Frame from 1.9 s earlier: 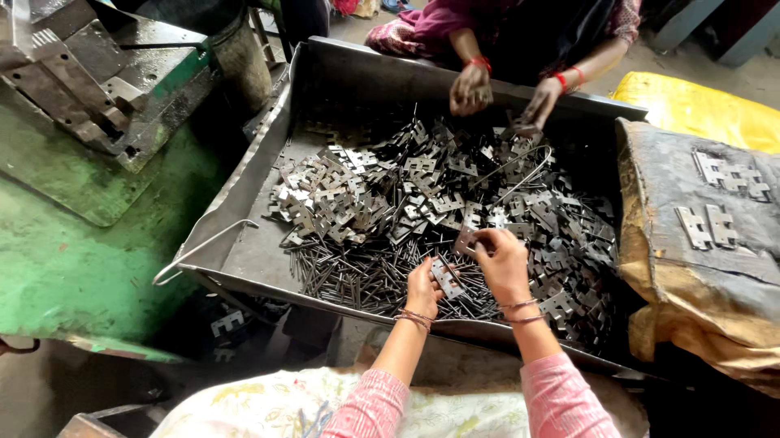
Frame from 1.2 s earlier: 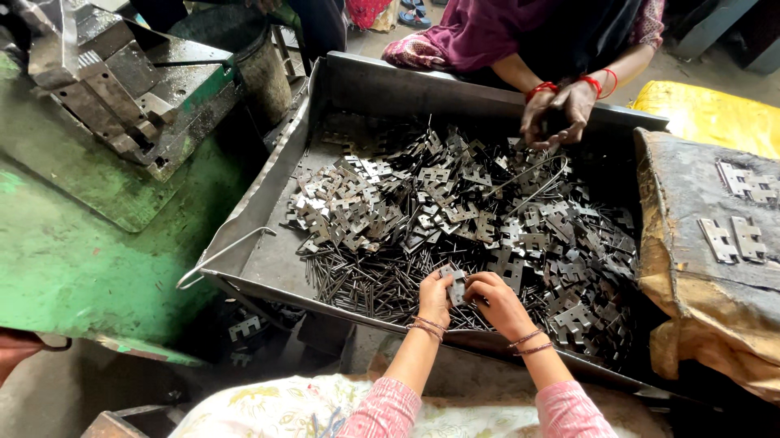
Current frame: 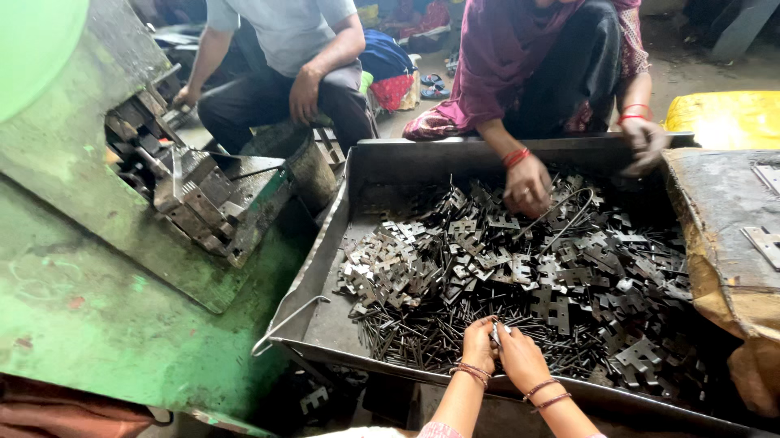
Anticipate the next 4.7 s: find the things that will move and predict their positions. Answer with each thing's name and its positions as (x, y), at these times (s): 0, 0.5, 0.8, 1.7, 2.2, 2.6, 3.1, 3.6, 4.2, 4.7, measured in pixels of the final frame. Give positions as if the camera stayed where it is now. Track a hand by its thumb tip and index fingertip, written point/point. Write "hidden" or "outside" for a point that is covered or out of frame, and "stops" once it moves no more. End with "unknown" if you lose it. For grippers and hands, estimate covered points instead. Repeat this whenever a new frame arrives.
steel hinge leaf: (494, 335) (496, 337) (496, 339) (491, 338) (496, 336) (502, 337) (503, 337) (509, 342) stops
dark steel hinge leaf: (496, 336) (496, 338) (498, 339) (497, 338) (502, 337) (510, 339) stops
right hand: (502, 348)/(500, 324) (505, 352)/(502, 328) (504, 356)/(498, 330) (500, 350)/(491, 322) (507, 351)/(502, 317) (507, 353)/(510, 316) (519, 349)/(519, 323) (522, 353)/(521, 328) (515, 359)/(516, 324) (512, 352)/(520, 325)

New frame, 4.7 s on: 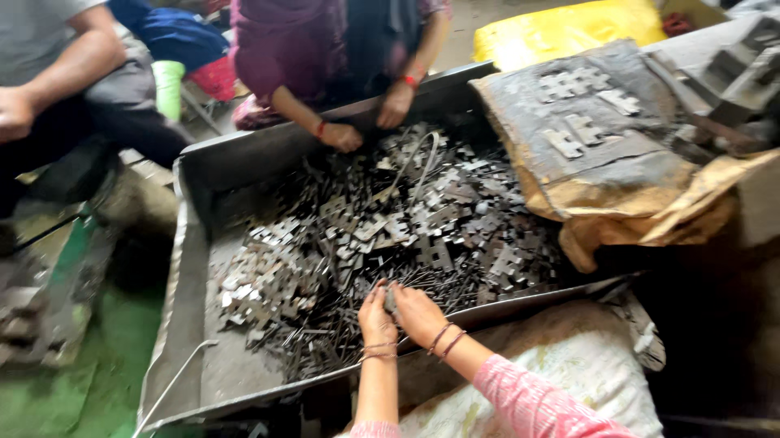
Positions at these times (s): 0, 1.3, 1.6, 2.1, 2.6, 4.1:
steel hinge leaf: (390, 301) (602, 126) stops
bunch of steel hinge pins: hidden hidden (368, 273) (310, 277) (340, 268) hidden
left hand: (381, 289)/(383, 282) (373, 285)/(380, 279) (371, 284)/(371, 274) (313, 284)/(302, 281) (327, 262)/(325, 258) (375, 282)/(369, 284)
right hand: (396, 311)/(395, 284) (599, 136)/(613, 128) (590, 137)/(594, 118) (477, 274)/(474, 261) (489, 269)/(487, 259) (484, 273)/(482, 270)

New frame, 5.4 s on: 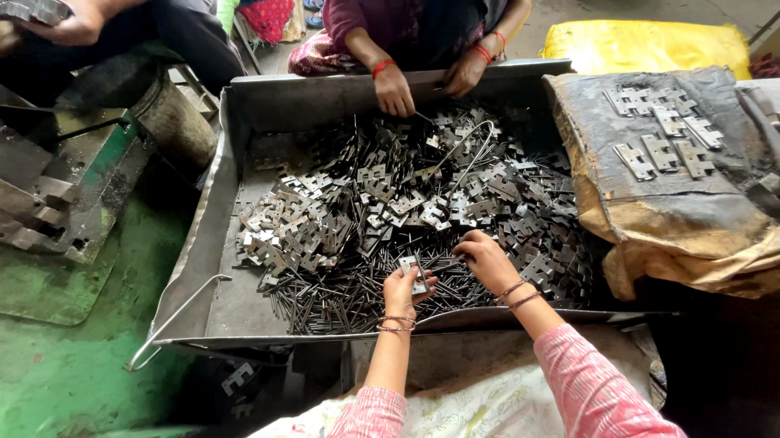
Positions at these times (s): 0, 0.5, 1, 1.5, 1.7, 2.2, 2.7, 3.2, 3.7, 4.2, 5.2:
steel hinge leaf: (413, 275) (418, 276) (419, 272) (413, 268) (418, 267) (431, 255) (657, 164) (678, 186) (690, 195) stops
bunch of steel hinge pins: (422, 273) (424, 273) hidden hidden hidden hidden (437, 264) (438, 263) (410, 259) (432, 260) hidden
left hand: (414, 266)/(419, 266) (408, 267)/(421, 265) (407, 267)/(422, 263) (409, 267)/(416, 264) (412, 269)/(419, 267) (413, 262)/(422, 260) (418, 263)/(428, 260) (420, 265)/(428, 260) (409, 259)/(410, 253) (428, 264)/(431, 256) (359, 237)/(361, 234)
right hand: (464, 257)/(456, 249) (438, 274)/(433, 269) (422, 251)/(415, 245) (416, 286)/(419, 265) (419, 286)/(424, 268) (441, 262)/(442, 251) (641, 170)/(644, 158) (672, 196)/(685, 186) (674, 206)/(675, 188) (515, 275)/(513, 272) (515, 276)/(515, 276)

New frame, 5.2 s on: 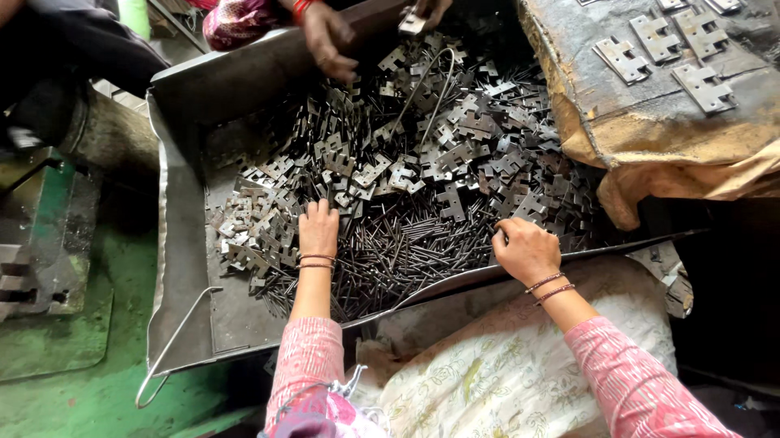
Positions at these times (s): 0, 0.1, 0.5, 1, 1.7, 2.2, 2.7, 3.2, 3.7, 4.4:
steel hinge leaf: hidden hidden (341, 222) (388, 239) (398, 249) (406, 256) (399, 255) (403, 254) (402, 255) hidden
dark steel hinge leaf: hidden hidden hidden hidden hidden hidden (471, 167) (479, 191) (431, 233) hidden
left hand: (331, 223)/(332, 218) (331, 223)/(331, 222) (324, 214)/(323, 207) (393, 250)/(390, 233) (404, 246)/(405, 246) (402, 240)/(402, 236) (399, 244)/(397, 236) (404, 245)/(394, 234) (396, 243)/(396, 235) (377, 243)/(394, 241)
right hand: (499, 232)/(500, 230) (499, 231)/(501, 230) (498, 232)/(501, 231) (497, 234)/(501, 235) (495, 235)/(501, 238) (495, 235)/(499, 236) (468, 176)/(475, 168) (481, 189)/(485, 183) (439, 233)/(433, 224) (395, 283)/(388, 281)

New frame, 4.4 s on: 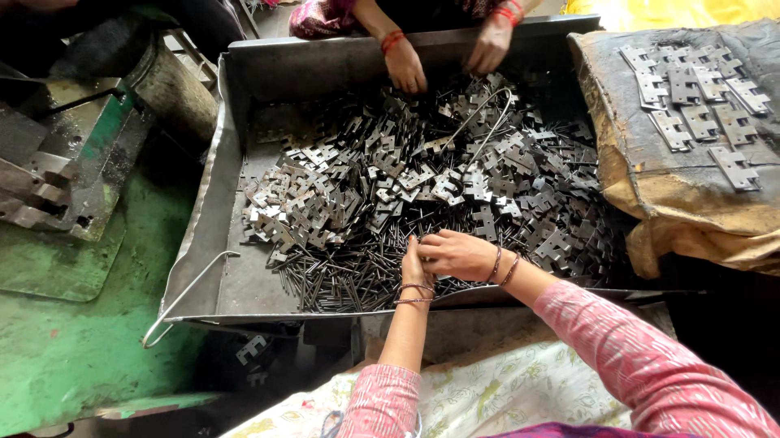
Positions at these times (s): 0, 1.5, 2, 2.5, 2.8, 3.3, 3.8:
steel hinge leaf: hidden (444, 245) (448, 243) (450, 243) (448, 238) (512, 218) outside
dark steel hinge leaf: hidden (443, 246) (445, 245) (443, 245) (437, 241) (484, 218) hidden
left hand: (412, 240)/(428, 242) (428, 239)/(435, 231) (434, 238)/(441, 230) (433, 239)/(436, 229) (426, 237)/(432, 230) (411, 229)/(428, 224) (409, 232)/(425, 227)
right hand: (441, 271)/(434, 268) (444, 258)/(451, 236) (444, 258)/(449, 238) (445, 256)/(450, 235) (444, 254)/(446, 249) (491, 229)/(488, 221) (761, 150)/(772, 142)

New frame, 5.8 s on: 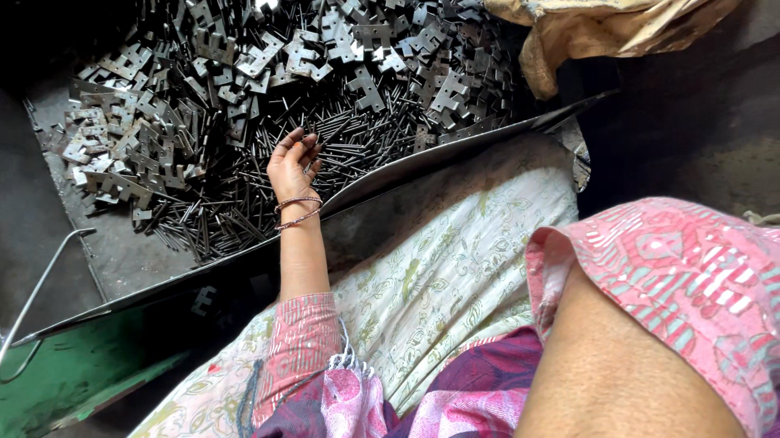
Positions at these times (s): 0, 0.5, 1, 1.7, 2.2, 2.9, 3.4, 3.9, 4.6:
left hand: (299, 143)/(299, 132) (303, 145)/(303, 133) (299, 147)/(296, 137) (309, 143)/(310, 132) (293, 125)/(296, 113) (326, 112)/(327, 109) (183, 152)/(168, 146) (196, 158)/(192, 148) (326, 145)/(329, 136)

